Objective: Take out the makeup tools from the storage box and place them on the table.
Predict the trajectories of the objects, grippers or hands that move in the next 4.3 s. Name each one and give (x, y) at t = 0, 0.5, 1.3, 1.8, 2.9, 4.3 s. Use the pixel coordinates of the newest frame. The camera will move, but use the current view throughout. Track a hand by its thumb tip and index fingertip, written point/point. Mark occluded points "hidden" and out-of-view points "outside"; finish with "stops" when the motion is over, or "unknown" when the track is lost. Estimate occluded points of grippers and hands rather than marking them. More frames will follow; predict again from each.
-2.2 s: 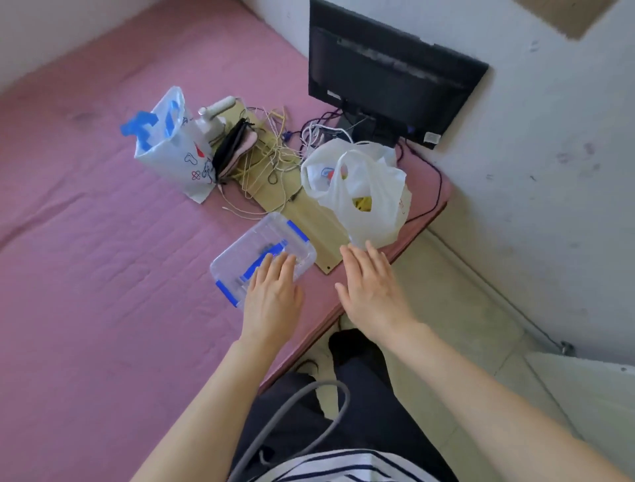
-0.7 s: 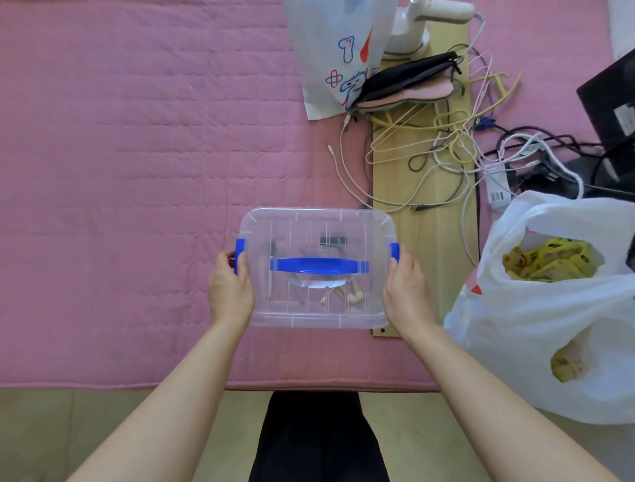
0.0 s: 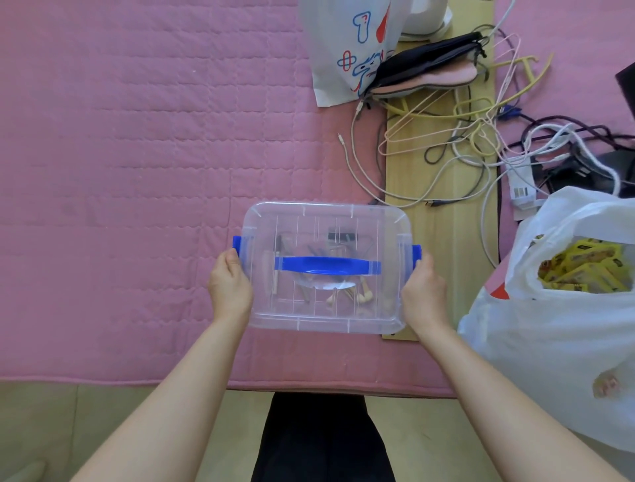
clear plastic lid with blue handle: (327, 266) (327, 266) (327, 262) (331, 193) (339, 173) (339, 171)
left hand: (228, 253)/(242, 268) (244, 248)/(241, 228) (316, 270)/(311, 254) (315, 205)/(311, 188) (311, 168)/(324, 161) (289, 282)/(284, 272)
right hand: (421, 270)/(415, 258) (419, 280)/(423, 236) (358, 281)/(354, 257) (362, 209)/(362, 191) (360, 175)/(361, 166) (346, 284)/(345, 274)

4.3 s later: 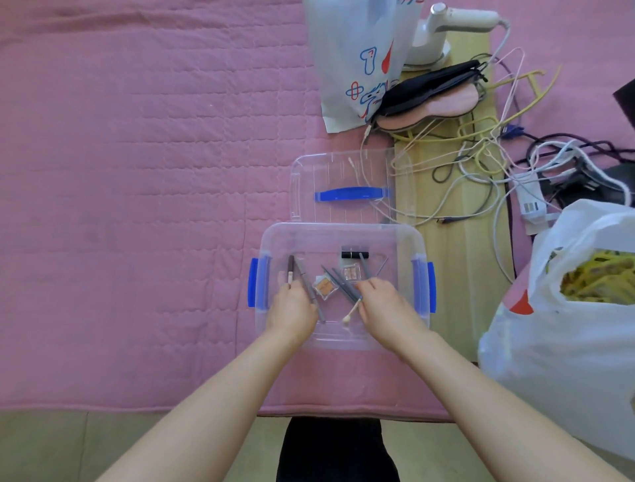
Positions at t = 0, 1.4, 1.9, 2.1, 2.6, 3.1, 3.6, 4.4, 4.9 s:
pair of white and gray makeup pencils: (299, 277) (317, 311) (322, 301) (306, 276) (308, 280) (302, 274) (303, 276) (287, 301) hidden
small clear square eyeshadow cases: (338, 279) (338, 279) (338, 282) (338, 279) (333, 282) (329, 283) (323, 288) (368, 306) outside
black lipstick tube: (355, 254) (360, 271) hidden hidden hidden hidden hidden (380, 311) outside
left hand: (305, 302)/(300, 291) (291, 278)/(289, 274) (308, 290)/(294, 278) (308, 284)/(295, 270) (307, 277)/(296, 281) (310, 279)/(301, 283) (306, 280)/(303, 285) (299, 295)/(293, 293) outside
right hand: (363, 302)/(361, 292) (373, 274)/(365, 264) (362, 285)/(359, 276) (358, 281)/(359, 274) (358, 277)/(354, 263) (354, 284)/(347, 256) (326, 318)/(324, 274) (346, 315)/(373, 313) outside

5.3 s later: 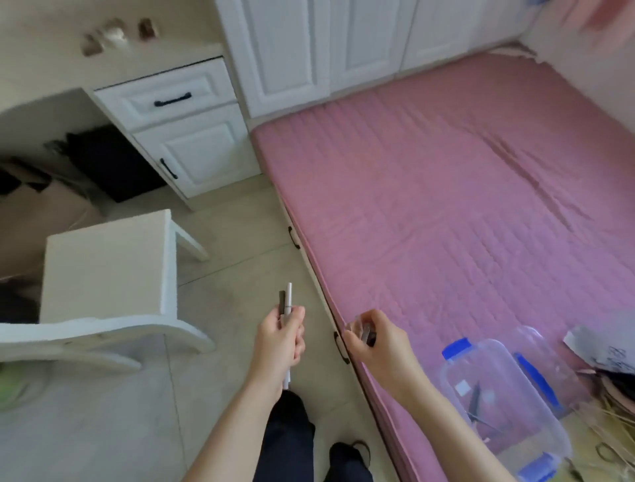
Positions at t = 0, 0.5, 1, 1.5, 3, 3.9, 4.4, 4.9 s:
pair of white and gray makeup pencils: (286, 320) (87, 198) (91, 80) outside outside outside stops
small clear square eyeshadow cases: (361, 330) (203, 227) (186, 130) (156, 48) (179, 30) stops
black lipstick tube: (371, 338) (209, 226) (192, 126) (161, 44) hidden hidden hidden (182, 24)
left hand: (303, 310)/(299, 320) (142, 222)/(136, 232) (124, 121)/(139, 128) (111, 42)/(122, 46) (163, 6)/(165, 6) (174, 14)/(176, 17) stops
right hand: (347, 333)/(355, 332) (185, 225)/(200, 221) (169, 125)/(183, 121) (142, 41)/(155, 43) (171, 22)/(187, 24) (173, 27)/(187, 23) (170, 27)/(182, 24) (188, 15)/(189, 16)

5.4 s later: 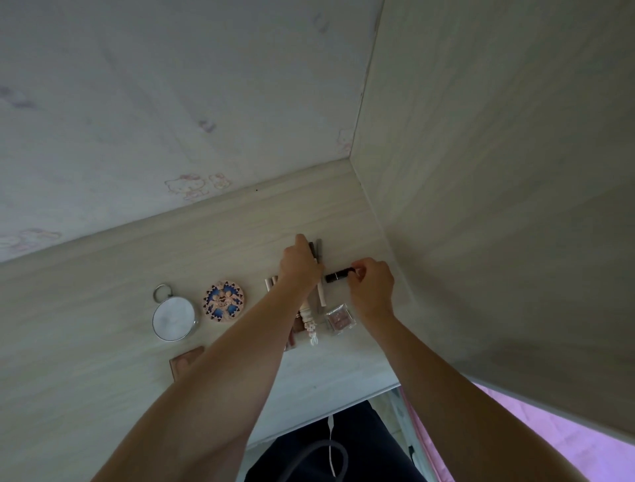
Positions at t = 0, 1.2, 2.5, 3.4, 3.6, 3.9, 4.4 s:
pair of white and gray makeup pencils: (319, 272) (314, 290) (389, 442) hidden hidden hidden hidden
black lipstick tube: (339, 274) (326, 275) (326, 275) hidden hidden hidden hidden
left hand: (317, 265)/(306, 251) (310, 271)/(310, 258) outside outside outside outside outside
right hand: (355, 273)/(354, 268) (350, 291)/(348, 274) outside outside outside outside unknown

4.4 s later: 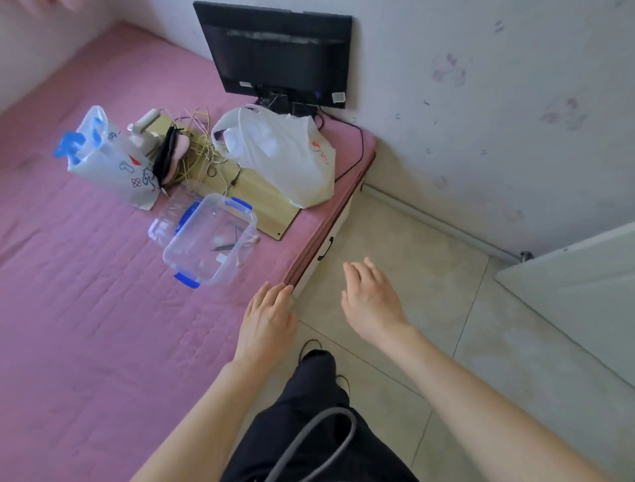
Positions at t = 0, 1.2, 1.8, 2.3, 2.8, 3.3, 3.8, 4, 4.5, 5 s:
left hand: (289, 311)/(289, 289) (228, 232)/(220, 230) (230, 250)/(229, 253) (225, 261)/(228, 261) (224, 264)/(219, 270) (225, 256)/(225, 261) (223, 250)/(225, 260) (225, 250)/(226, 257) stops
right hand: (345, 287)/(348, 259) (229, 193)/(226, 192) (231, 228)/(237, 226) (241, 240)/(241, 232) (239, 240)/(240, 235) (236, 241)/(238, 237) (235, 240)/(237, 238) (233, 246)/(237, 240) (238, 247)/(242, 244) (234, 241)/(239, 239)

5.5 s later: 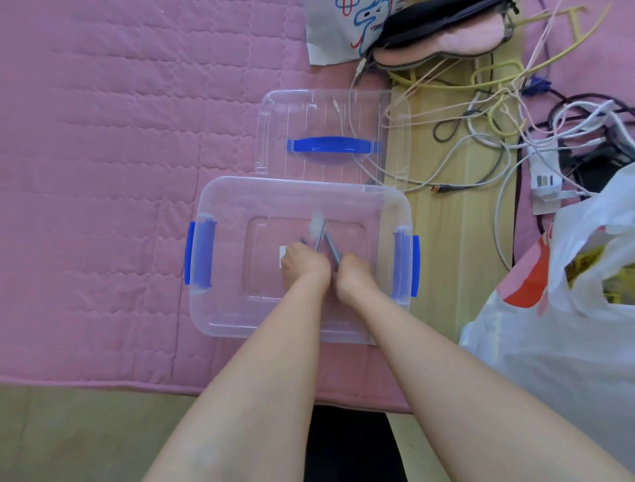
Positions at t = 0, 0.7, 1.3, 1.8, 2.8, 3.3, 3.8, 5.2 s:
bunch of thin gray makeup brushes: (316, 249) (316, 253) (290, 244) outside hidden hidden hidden hidden
bunch of thick gray makeup brushes: (337, 257) (338, 259) (333, 242) (315, 395) hidden hidden hidden hidden
left hand: (321, 256)/(311, 255) (316, 257)/(304, 259) (293, 246)/(306, 259) outside unknown
right hand: (337, 272)/(344, 266) (321, 262)/(330, 275) (325, 247)/(322, 255) (272, 423)/(231, 420) unknown

